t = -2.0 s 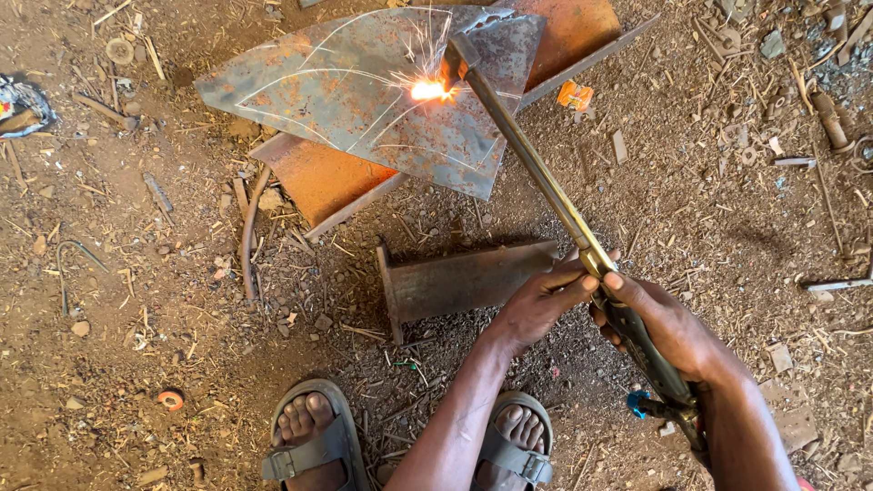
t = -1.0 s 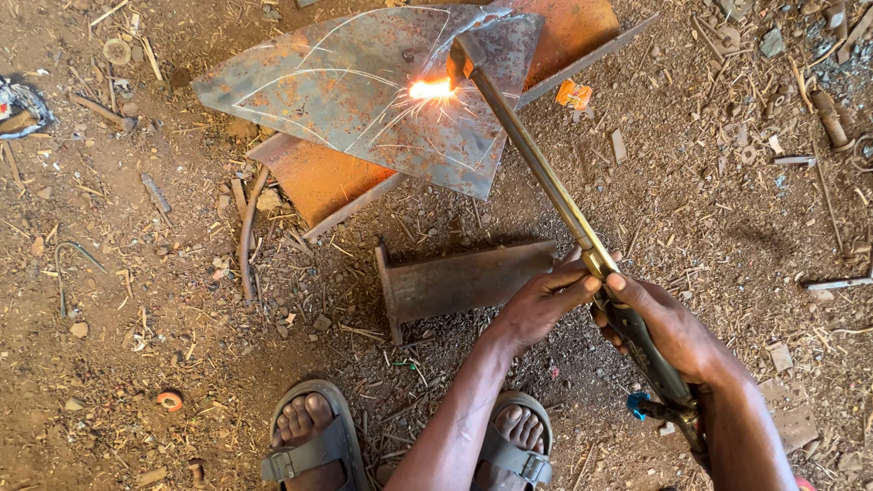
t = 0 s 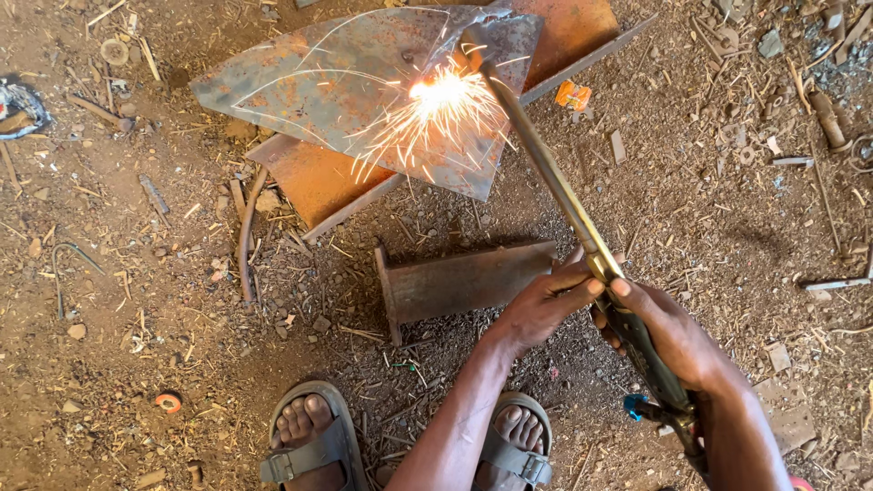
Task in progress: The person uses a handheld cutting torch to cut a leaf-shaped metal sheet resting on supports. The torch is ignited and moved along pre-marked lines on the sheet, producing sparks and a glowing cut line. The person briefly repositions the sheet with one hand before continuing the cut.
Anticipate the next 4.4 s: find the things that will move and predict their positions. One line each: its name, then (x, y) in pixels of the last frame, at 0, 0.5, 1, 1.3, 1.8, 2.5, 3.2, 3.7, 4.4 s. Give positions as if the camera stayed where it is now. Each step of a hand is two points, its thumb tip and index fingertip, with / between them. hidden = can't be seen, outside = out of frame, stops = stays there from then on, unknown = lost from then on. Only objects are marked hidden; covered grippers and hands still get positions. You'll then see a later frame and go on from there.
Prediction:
brass cutting torch with black handle: (589, 243) (619, 247) (543, 259) (562, 280) (668, 289) (679, 274) (638, 312) (616, 313) (617, 308)
left hand: (596, 290)/(617, 276) (602, 314)/(615, 314) (589, 306)/(564, 294) (616, 337)/(607, 339) (709, 336)/(682, 337) (712, 343)/(694, 235) (657, 345)/(636, 282) (635, 333)/(627, 284) (639, 339)/(622, 308)
right hand: (627, 289)/(606, 319) (632, 316)/(592, 330) (545, 361)/(563, 329) (560, 392)/(581, 346) (662, 390)/(640, 373) (651, 370)/(599, 365) (629, 390)/(578, 397) (611, 374)/(559, 385) (615, 380)/(561, 390)

